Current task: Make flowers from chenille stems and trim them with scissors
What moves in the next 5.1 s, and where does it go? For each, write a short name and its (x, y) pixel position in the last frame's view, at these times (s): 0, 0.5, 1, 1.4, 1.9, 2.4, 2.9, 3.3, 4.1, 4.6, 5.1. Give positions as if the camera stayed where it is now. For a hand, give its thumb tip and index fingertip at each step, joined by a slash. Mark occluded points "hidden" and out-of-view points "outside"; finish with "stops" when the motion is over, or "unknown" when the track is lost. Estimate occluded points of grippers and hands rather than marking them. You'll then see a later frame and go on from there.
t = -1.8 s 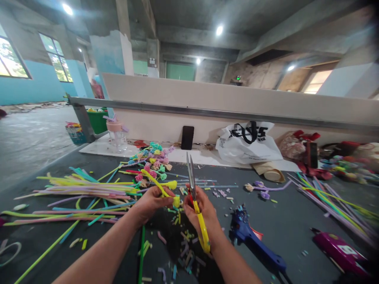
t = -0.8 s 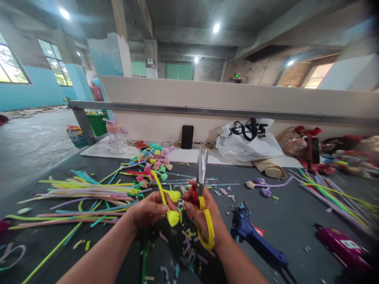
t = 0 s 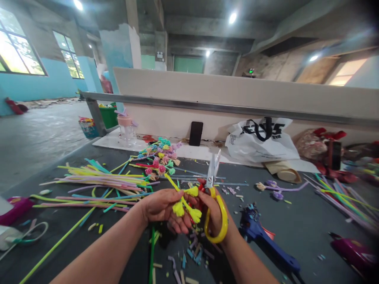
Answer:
yellow chenille flower sprig: (185, 202) (182, 193) (187, 196) (186, 196) (187, 197) (179, 194) (163, 178) (164, 176) (115, 157) stops
pink chenille flower sprig with red stem: (155, 167) (155, 167) (155, 167) (155, 167) (155, 167) (155, 167) (155, 167) (155, 167) (155, 167) (155, 167) (152, 159)
left hand: (183, 190)/(196, 205) (186, 184)/(187, 190) (189, 191)/(192, 196) (191, 190)/(187, 191) (191, 191)/(187, 194) (185, 184)/(182, 192) (164, 167)/(165, 175) (164, 166)/(165, 168) (121, 143)/(123, 143) (144, 150)/(146, 149) (151, 155)/(153, 155)
right hand: (201, 191)/(203, 178) (194, 198)/(199, 182) (193, 201)/(199, 182) (196, 197)/(201, 180) (193, 201)/(198, 182) (199, 191)/(200, 182) (201, 191)/(201, 184) (198, 193)/(198, 186) (196, 192)/(196, 194) (194, 193)/(194, 188) (195, 194)/(194, 188)

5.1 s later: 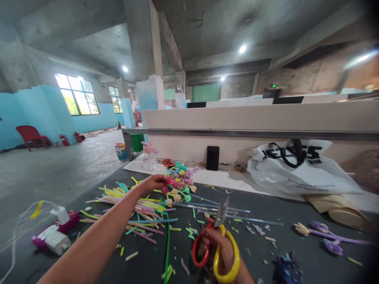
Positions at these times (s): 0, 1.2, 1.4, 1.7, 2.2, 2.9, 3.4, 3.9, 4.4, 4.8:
scissors with red and yellow handles: (219, 226) (218, 224) (220, 224) (217, 223) (223, 224) (233, 223) stops
pink chenille flower sprig with red stem: (167, 185) (194, 196) (197, 203) (198, 211) (203, 225) (206, 226) (205, 226) (204, 223) (200, 225) (201, 229)
left hand: (166, 181)/(169, 181) (194, 202)/(193, 197) (195, 204)/(195, 203) (193, 212)/(193, 208) (190, 224)/(199, 215) (196, 234)/(201, 221) (197, 235)/(202, 221) (195, 230)/(200, 217) (193, 214)/(199, 217) (197, 220)/(202, 227)
right hand: (206, 228)/(207, 221) (207, 229)/(207, 218) (208, 229)/(208, 216) (206, 228)/(208, 226) (219, 225)/(216, 217) (218, 229)/(227, 209) (217, 229)/(224, 209) (218, 227)/(224, 209) (217, 224)/(221, 210) (217, 223)/(223, 210)

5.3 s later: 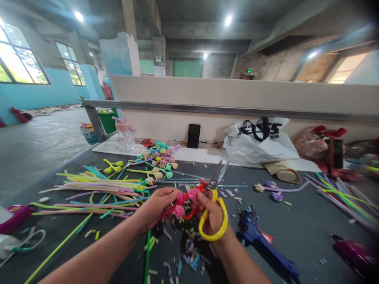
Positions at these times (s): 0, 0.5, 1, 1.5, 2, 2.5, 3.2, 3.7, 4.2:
scissors with red and yellow handles: (211, 188) (208, 188) (207, 189) (207, 188) (206, 190) (204, 192) (203, 192) (202, 191) (199, 192)
pink chenille flower sprig with red stem: (184, 200) (180, 200) (181, 194) (178, 193) (166, 192) stops
left hand: (180, 192)/(182, 202) (180, 193)/(181, 204) (175, 185)/(177, 195) (175, 185)/(176, 192) (164, 177)/(167, 177) (156, 172)/(157, 168) (150, 166)/(151, 164) unknown
right hand: (199, 193)/(204, 180) (198, 192)/(202, 180) (192, 191)/(196, 179) (193, 192)/(196, 182) (192, 193)/(195, 183) (192, 195)/(195, 186) (191, 196)/(191, 185) (189, 195)/(189, 189) (188, 196)/(191, 185)

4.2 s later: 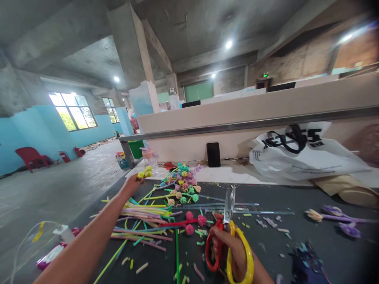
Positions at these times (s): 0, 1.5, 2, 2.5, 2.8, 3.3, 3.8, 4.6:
scissors with red and yellow handles: (227, 222) (218, 225) (216, 229) (214, 225) (215, 224) (222, 222) stops
yellow chenille flower sprig: hidden (194, 229) (193, 230) (193, 230) (187, 223) (160, 195) (172, 200) (170, 201)
right hand: (214, 227)/(216, 213) (210, 239)/(207, 219) (207, 241)/(202, 223) (206, 240)/(199, 232) (208, 235)/(205, 235) (212, 231)/(209, 220) (212, 231)/(209, 226) (212, 233)/(209, 219)

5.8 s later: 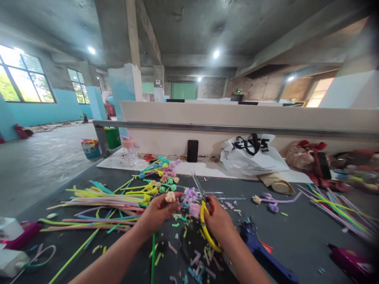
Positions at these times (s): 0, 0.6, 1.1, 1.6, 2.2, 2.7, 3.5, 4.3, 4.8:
scissors with red and yellow handles: (204, 201) (201, 218) (211, 200) (194, 214) (191, 213) (191, 213) (198, 209) (196, 209) (190, 211)
purple and peach chenille flower sprig: (184, 200) (184, 199) (180, 192) (181, 191) (184, 192) (185, 192) (174, 187) (175, 190) (177, 186)
left hand: (180, 203)/(181, 196) (181, 203)/(181, 203) (174, 195)/(177, 194) (173, 196)/(175, 196) (172, 200)/(174, 204) (172, 201)/(174, 205) (169, 189)/(172, 187) (165, 191)/(171, 189) (169, 192)/(171, 192)
right hand: (204, 210)/(204, 200) (203, 220)/(203, 209) (203, 206)/(202, 200) (198, 231)/(188, 207) (199, 232)/(188, 204) (197, 231)/(188, 205) (198, 221)/(191, 201) (198, 219)/(191, 202) (195, 228)/(187, 206)

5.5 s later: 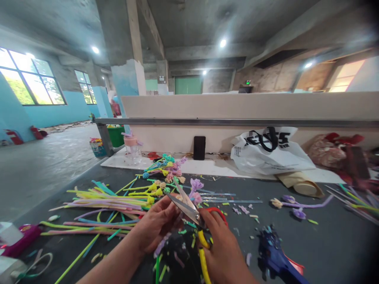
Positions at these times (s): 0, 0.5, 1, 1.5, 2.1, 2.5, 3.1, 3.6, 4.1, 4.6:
purple and peach chenille flower sprig: (188, 194) (189, 196) (184, 190) (184, 191) (182, 191) (182, 195) (178, 204) (176, 204) (178, 209) (180, 212)
left hand: (175, 205)/(180, 201) (177, 205)/(181, 203) (176, 202)/(180, 196) (178, 204)/(180, 197) (177, 204)/(179, 195) (179, 202)/(180, 199) (178, 199)/(181, 197) (178, 200)/(177, 198) (180, 204)/(180, 194) (182, 208)/(180, 197)
right hand: (206, 241)/(195, 213) (207, 239)/(196, 214) (208, 235)/(198, 209) (209, 239)/(197, 211) (211, 236)/(198, 213) (211, 238)/(198, 211) (206, 235)/(199, 208) (204, 233)/(198, 209) (207, 241)/(195, 212) (207, 241)/(195, 212)

